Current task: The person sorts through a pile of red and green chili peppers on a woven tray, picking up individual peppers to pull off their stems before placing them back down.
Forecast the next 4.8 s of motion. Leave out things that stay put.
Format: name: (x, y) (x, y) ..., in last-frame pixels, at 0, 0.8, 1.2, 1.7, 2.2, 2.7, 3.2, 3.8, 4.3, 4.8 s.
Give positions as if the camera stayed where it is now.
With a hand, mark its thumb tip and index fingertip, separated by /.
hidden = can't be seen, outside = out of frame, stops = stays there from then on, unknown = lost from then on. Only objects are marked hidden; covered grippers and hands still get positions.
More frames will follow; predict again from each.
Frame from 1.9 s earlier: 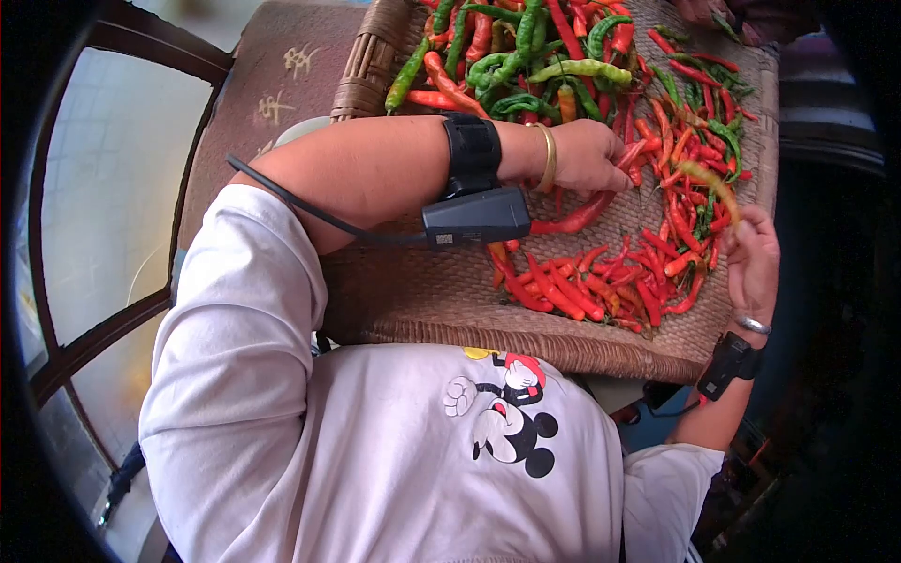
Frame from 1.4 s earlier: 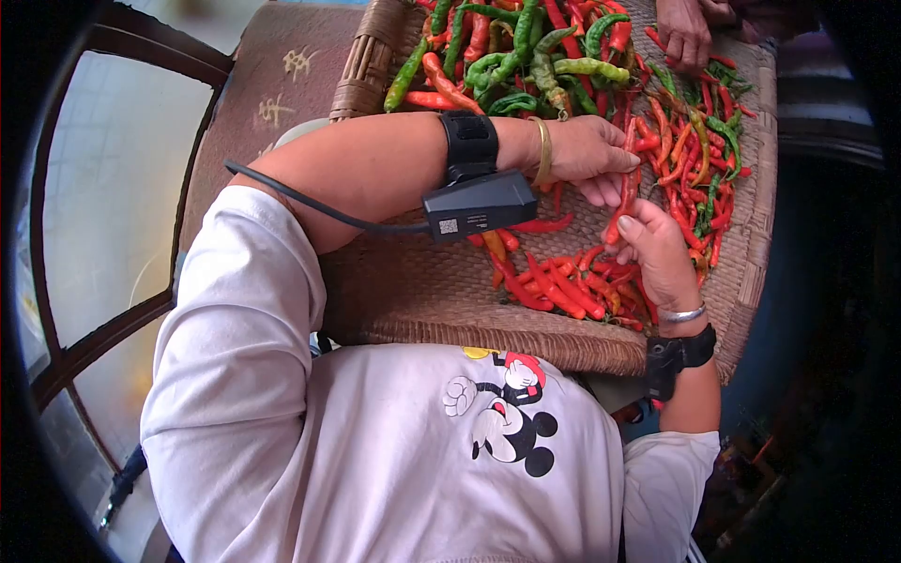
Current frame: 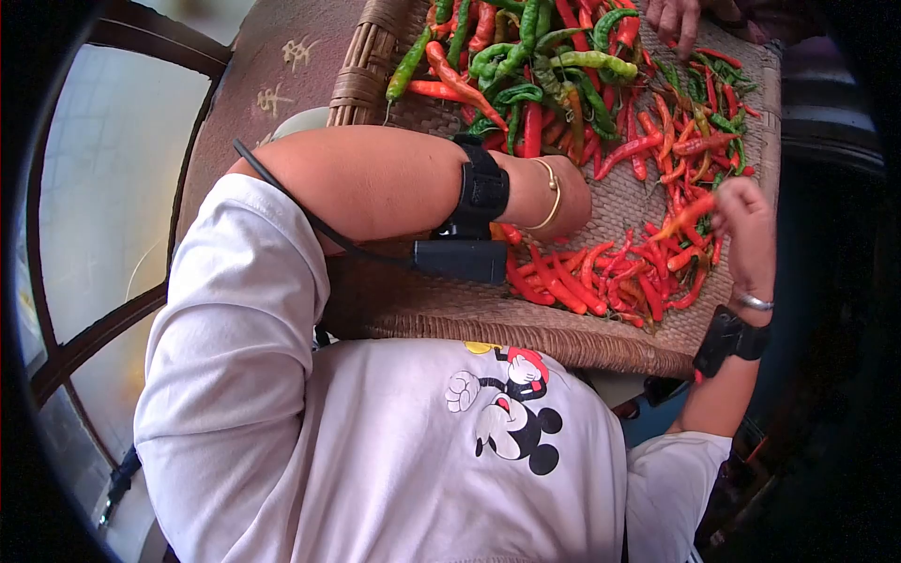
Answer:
orange-red chili pepper: (686, 217) (661, 114) (661, 114) hidden hidden hidden hidden hidden hidden hidden
slim red chili pepper: hidden (609, 230) (647, 206) (702, 151) (702, 151) (702, 151) hidden hidden hidden hidden
tapered red chili pepper: hidden hidden hidden hidden (584, 262) (651, 191) (675, 176) (719, 158) stops
bright red chili pepper: hidden hidden hidden hidden (574, 278) (631, 238) (672, 202) (659, 204) (684, 202) (687, 139)
left hand: (542, 223)/(545, 216) (626, 211)/(605, 213) (615, 240)/(595, 236) (550, 266)/(552, 246) (562, 250)/(556, 237) (636, 222)/(619, 213) (634, 216)/(611, 218) (581, 249)/(571, 235) (603, 235)/(581, 234) (542, 270)/(538, 247)
right hand: (719, 194)/(717, 193) (629, 206)/(623, 186) (659, 188)/(653, 190) (712, 184)/(699, 175) (594, 267)/(596, 255) (639, 205)/(635, 210) (668, 178)/(659, 185) (661, 196)/(654, 184) (685, 197)/(674, 185) (587, 267)/(583, 245)

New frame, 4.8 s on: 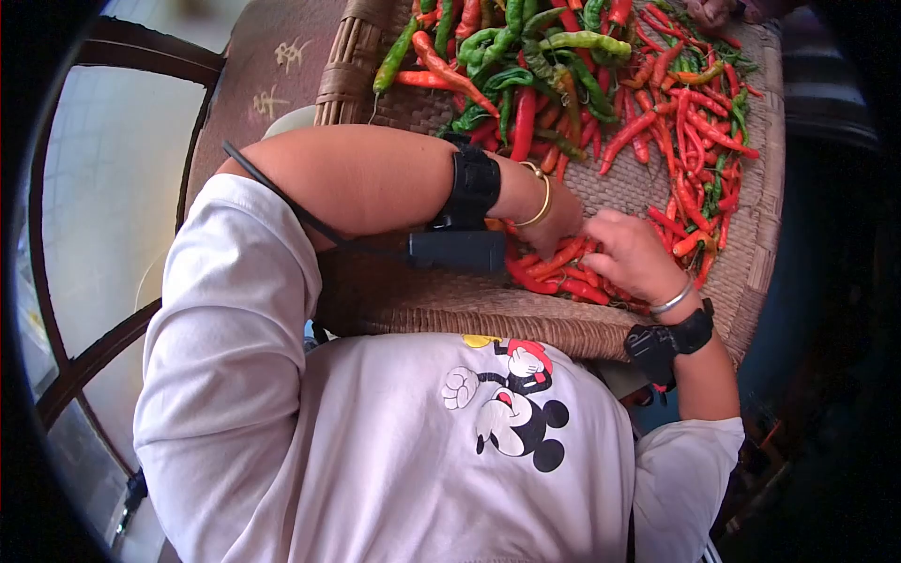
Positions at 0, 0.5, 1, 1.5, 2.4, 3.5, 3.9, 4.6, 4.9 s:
thin curved green chili pepper: hidden hidden hidden hidden hidden hidden hidden (720, 130) (682, 139)
orange-brown chili pepper: hidden hidden hidden hidden hidden hidden (571, 101) (657, 135) (662, 139)
left hand: (544, 260)/(539, 237) (563, 266)/(551, 247) (552, 252)/(544, 236) (563, 266)/(550, 246) (599, 201)/(599, 187) (646, 140)/(644, 144) (600, 205)/(593, 200) (639, 183)/(635, 158) (655, 163)/(655, 142)
right hand: (590, 256)/(585, 234) (594, 251)/(597, 239) (591, 265)/(592, 247) (590, 268)/(597, 254) (604, 117)/(617, 103) (697, 123)/(676, 125) (608, 128)/(607, 109) (726, 151)/(710, 144) (689, 150)/(679, 154)

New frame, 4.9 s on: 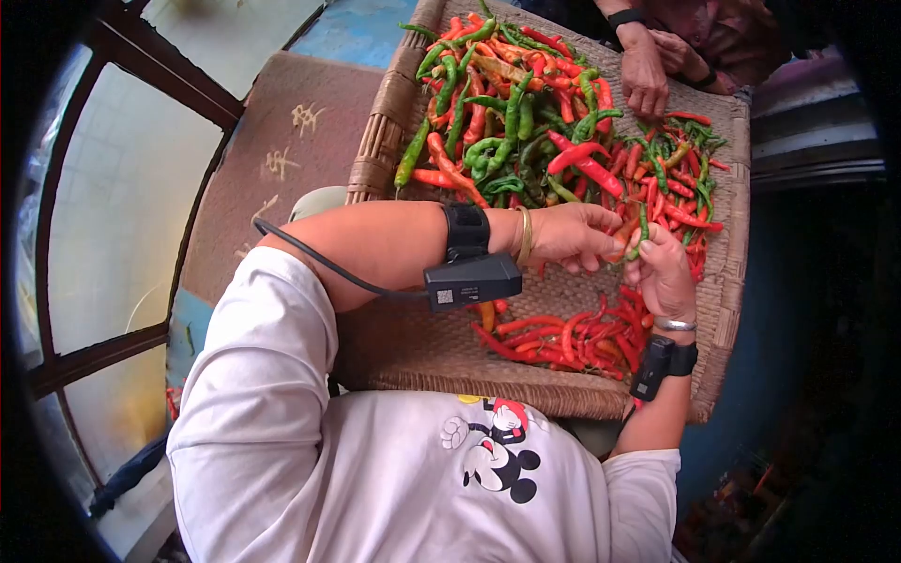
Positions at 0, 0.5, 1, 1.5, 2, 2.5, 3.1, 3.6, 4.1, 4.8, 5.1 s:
thin curved green chili pepper: (642, 229) (634, 225) (640, 231) (708, 238) hidden hidden hidden hidden hidden hidden hidden
orange-brown chili pepper: (625, 231) (622, 214) (620, 221) (685, 209) hidden hidden hidden hidden hidden hidden hidden
large red chili pepper: (591, 166) (591, 166) (591, 166) (571, 160) (593, 174) (601, 201) (620, 223) (687, 209) (674, 208) stops
curved red chili pepper: (576, 153) (576, 153) (576, 153) (576, 153) (576, 153) (568, 205) (592, 245) (616, 219) (596, 203) hidden hidden
left hand: (618, 252)/(621, 232) (614, 252)/(618, 234) (615, 201)/(609, 229) (603, 192)/(606, 215) (609, 218)/(606, 238) (598, 272)/(585, 273) (605, 221)/(602, 248) (608, 240)/(608, 250) (601, 265)/(596, 274) (606, 250)/(592, 259) (586, 290)/(578, 291)
right hand: (647, 238)/(640, 241) (624, 229)/(620, 224) (612, 237)/(610, 235) (693, 228)/(691, 217) (709, 230)/(718, 220) (597, 217)/(599, 209) (629, 217)/(621, 222) (705, 211)/(696, 209) (615, 215)/(619, 197) (607, 233)/(619, 231) (694, 201)/(699, 211)

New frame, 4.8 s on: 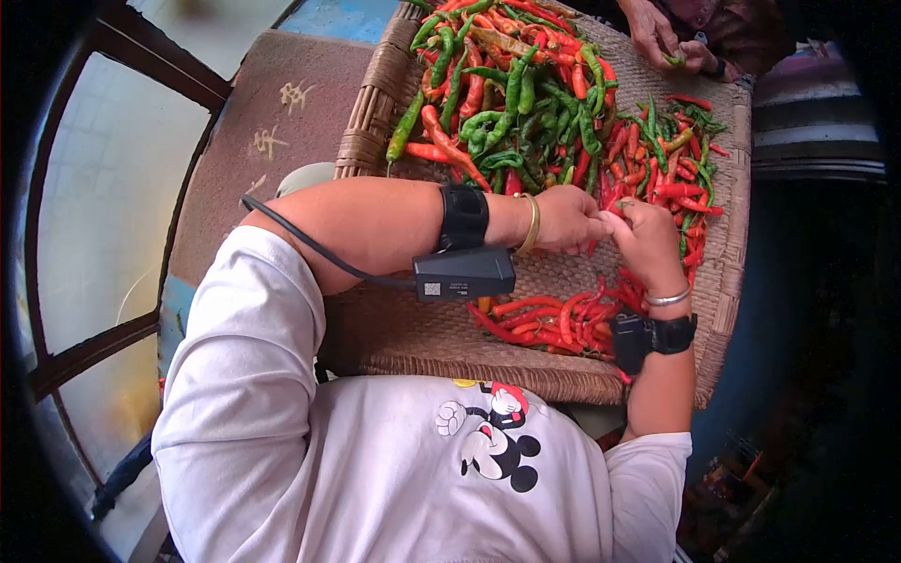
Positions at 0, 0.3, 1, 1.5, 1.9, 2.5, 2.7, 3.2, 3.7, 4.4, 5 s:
small green chili pepper: hidden hidden (598, 184) (686, 181) (681, 149) hidden hidden hidden hidden hidden hidden
light green chili pepper: (567, 176) (567, 176) (567, 176) (567, 176) (567, 176) (567, 176) (567, 176) (567, 176) (567, 193) (668, 206) (640, 195)
left hand: (608, 230)/(593, 239) (586, 271)/(577, 272) (587, 264)/(575, 266) (579, 273)/(568, 266) (574, 275)/(568, 268) (573, 276)/(568, 267) (570, 280)/(564, 272) (567, 283)/(561, 274) (559, 290)/(548, 283) (577, 240)/(572, 228) (556, 183)/(560, 176)
right hand: (609, 213)/(621, 211) (698, 184)/(701, 195) (594, 185)/(595, 196) (685, 190)/(677, 193) (595, 193)/(605, 182) (655, 202)/(648, 203) (696, 198)/(702, 191) (611, 243)/(620, 245) (563, 212)/(578, 208) (678, 201)/(685, 189) (552, 233)/(562, 220)

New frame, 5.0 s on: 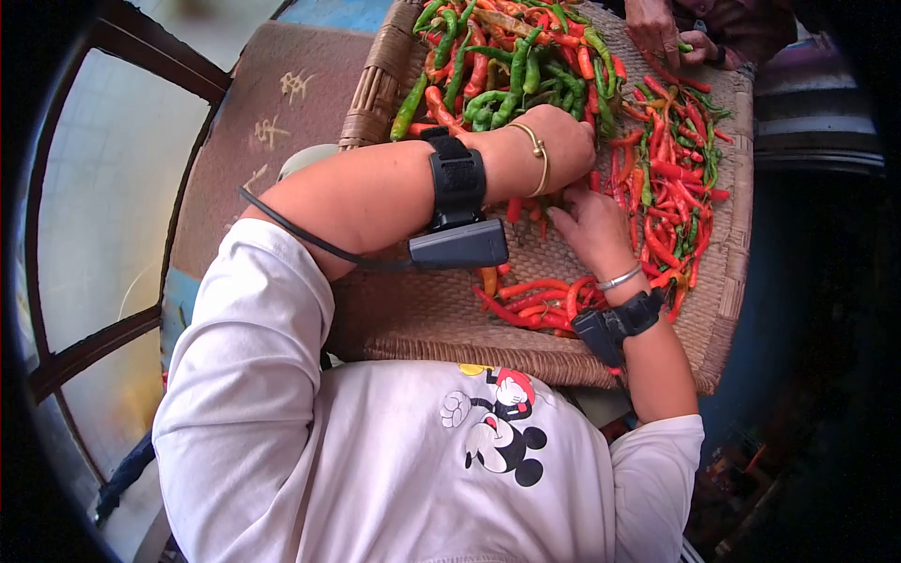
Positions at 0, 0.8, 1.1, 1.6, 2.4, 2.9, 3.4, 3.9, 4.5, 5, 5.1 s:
dark green chili pepper: hidden (604, 181) (677, 188) (665, 195) (614, 221) hidden hidden hidden hidden hidden hidden
orange chili pepper: hidden hidden hidden hidden hidden (549, 211) (552, 204) (655, 203) (630, 201) (628, 211) (628, 211)
left hand: (562, 164)/(566, 157) (606, 166)/(617, 157) (592, 159)/(608, 139) (586, 225)/(600, 211) (636, 188)/(622, 179) (624, 151)/(620, 140) (617, 174)/(615, 162) (613, 223)/(593, 199) (603, 213)/(597, 200) (605, 208)/(603, 206) (608, 216)/(605, 215)
right hand: (558, 214)/(568, 202) (593, 194)/(588, 197) (666, 203)/(653, 199) (660, 205)/(645, 197) (606, 235)/(605, 236) (659, 207)/(661, 207) (546, 209)/(557, 193) (637, 189)/(634, 189) (675, 186)/(652, 187) (712, 193)/(723, 185) (647, 195)/(645, 185)

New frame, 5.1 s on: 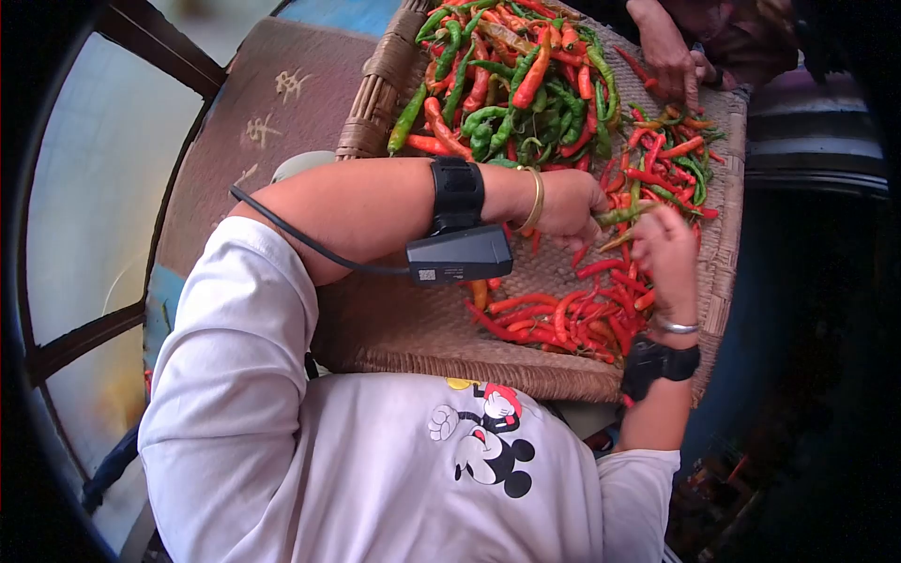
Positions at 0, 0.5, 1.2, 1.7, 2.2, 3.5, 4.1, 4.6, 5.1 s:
olive green chili pepper: (624, 214) (653, 236) hidden hidden hidden hidden hidden hidden hidden
long curved green chili pepper: hidden hidden (636, 172) (635, 190) stops
pair of red chili peppers: hidden hidden hidden hidden hidden hidden (581, 202) (624, 229) (673, 215)
left hand: (600, 236)/(597, 234) (598, 227)/(597, 211) (602, 226)/(591, 209) (601, 260)/(589, 261) (546, 268)/(538, 268) (622, 160)/(609, 171) (616, 168)/(611, 173) (610, 182)/(603, 172) (614, 168)/(607, 181)
right hand: (640, 216)/(637, 206) (664, 195)/(676, 185) (641, 208)/(631, 206) (636, 231)/(629, 227) (609, 222)/(611, 214) (661, 207)/(672, 205) (568, 209)/(584, 211) (622, 251)/(621, 259) (667, 232)/(663, 239)

